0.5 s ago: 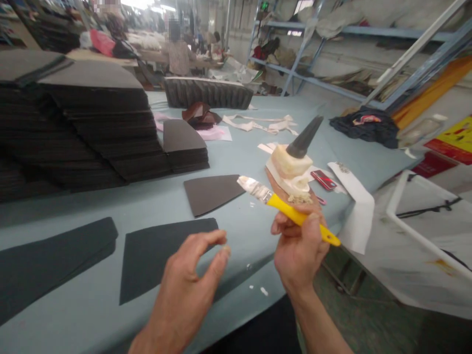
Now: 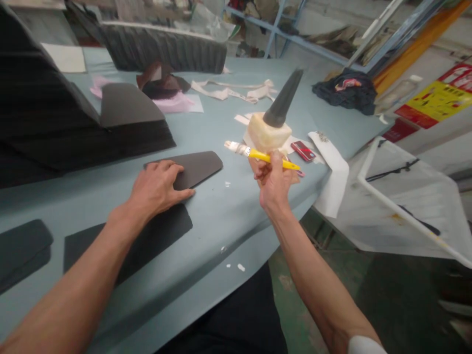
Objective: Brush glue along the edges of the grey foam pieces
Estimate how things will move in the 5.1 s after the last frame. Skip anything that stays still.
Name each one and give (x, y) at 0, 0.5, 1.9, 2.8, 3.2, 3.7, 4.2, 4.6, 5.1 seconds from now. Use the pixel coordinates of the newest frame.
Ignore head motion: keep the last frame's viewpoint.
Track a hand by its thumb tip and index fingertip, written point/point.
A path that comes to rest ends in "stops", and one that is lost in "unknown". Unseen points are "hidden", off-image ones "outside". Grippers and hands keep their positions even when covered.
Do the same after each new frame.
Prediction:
yellow-handled glue brush: (260, 155) (270, 174) (132, 273) (142, 278) (140, 276) stops
left hand: (191, 190)/(184, 172) (194, 186)/(185, 164) (162, 247)/(167, 247) (164, 262)/(169, 260) (163, 262)/(169, 259) (161, 260)/(167, 256) stops
right hand: (273, 144)/(267, 155) (289, 171)/(277, 173) (226, 230)/(231, 196) (216, 205)/(224, 175) (295, 225)/(290, 222) (206, 232)/(204, 207) (286, 261)/(283, 235) (187, 299)/(193, 249) (239, 269)/(239, 243)

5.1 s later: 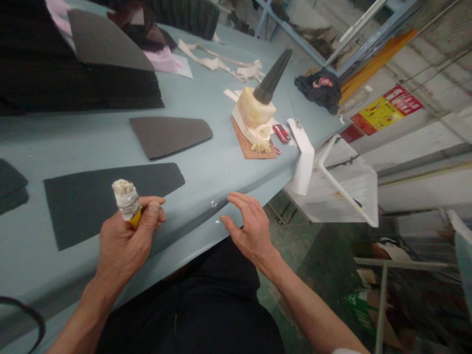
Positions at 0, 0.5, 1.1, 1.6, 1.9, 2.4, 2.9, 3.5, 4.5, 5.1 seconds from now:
yellow-handled glue brush: (133, 216) (138, 210) (183, 286) (165, 289) (161, 295) (158, 302) (160, 303) (162, 304) stops
left hand: (158, 204)/(161, 205) (161, 201)/(163, 199) (203, 262)/(195, 284) (178, 265)/(189, 252) (181, 267)/(189, 257) (180, 275)/(190, 263) (183, 277)/(191, 266) (188, 276)/(195, 267) stops
right hand: (226, 215)/(227, 196) (202, 200)/(215, 175) (220, 192)/(223, 173) (220, 191)/(223, 173) (216, 198)/(222, 174) (199, 209)/(212, 171) (199, 207)/(213, 171) (212, 196)/(227, 171) (230, 222)/(256, 203) (227, 222)/(245, 202)

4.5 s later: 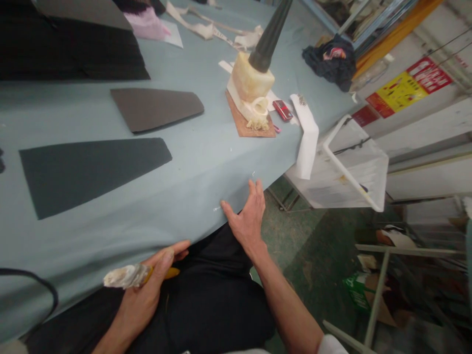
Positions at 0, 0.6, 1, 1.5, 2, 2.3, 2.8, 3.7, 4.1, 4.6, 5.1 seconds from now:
yellow-handled glue brush: (145, 274) (148, 273) (146, 274) (147, 272) (141, 277) (137, 278) (137, 284) (134, 290) stops
right hand: (220, 202)/(247, 183) (217, 202)/(236, 183) (242, 200)/(258, 188) (232, 200)/(252, 185) (212, 213)/(237, 189) (228, 205)/(252, 186) (257, 206)/(270, 196) (255, 202)/(247, 216) (247, 217)/(236, 226) (232, 204)/(228, 223) (232, 214)/(226, 230)

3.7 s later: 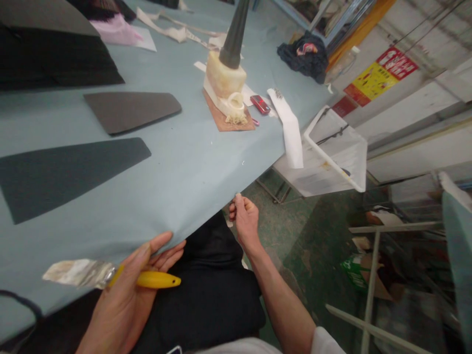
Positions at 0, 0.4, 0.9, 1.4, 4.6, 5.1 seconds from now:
yellow-handled glue brush: (117, 277) (120, 276) (119, 277) (118, 276) (154, 261) (158, 255)
left hand: (150, 239)/(167, 238) (153, 239)/(166, 238) (155, 238)/(167, 237) (156, 239)/(166, 239) (177, 239)/(178, 240) unknown
right hand: (236, 191)/(232, 206) (227, 204)/(220, 216) (213, 194)/(214, 214) (213, 203)/(212, 221) (255, 178)/(252, 199) (249, 187)/(245, 200)

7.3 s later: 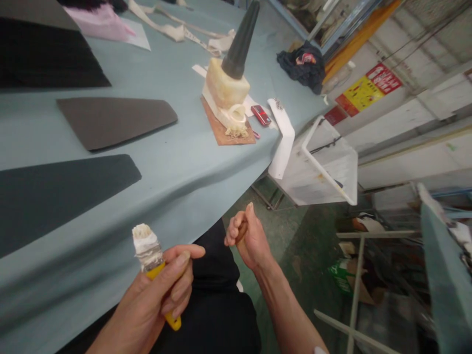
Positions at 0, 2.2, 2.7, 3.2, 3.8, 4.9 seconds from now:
yellow-handled glue brush: (156, 275) (162, 267) (160, 259) (158, 249) (210, 212) (223, 178)

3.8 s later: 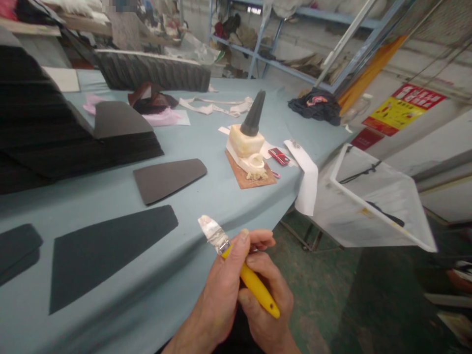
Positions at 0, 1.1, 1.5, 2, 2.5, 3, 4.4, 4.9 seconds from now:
yellow-handled glue brush: (237, 265) (248, 224) (252, 218) (301, 174) (295, 151) (284, 150) (284, 142) (283, 147)
left hand: (247, 231)/(267, 241) (262, 224)/(255, 215) (254, 223)/(253, 218) (229, 205)/(225, 207) (229, 206)/(227, 208) stops
right hand: (234, 291)/(243, 265) (257, 216)/(238, 222) (259, 211)/(250, 222) (314, 167)/(301, 173) (293, 144)/(288, 151) (281, 143)/(277, 152) (278, 135)/(278, 150) (280, 141)/(278, 152)

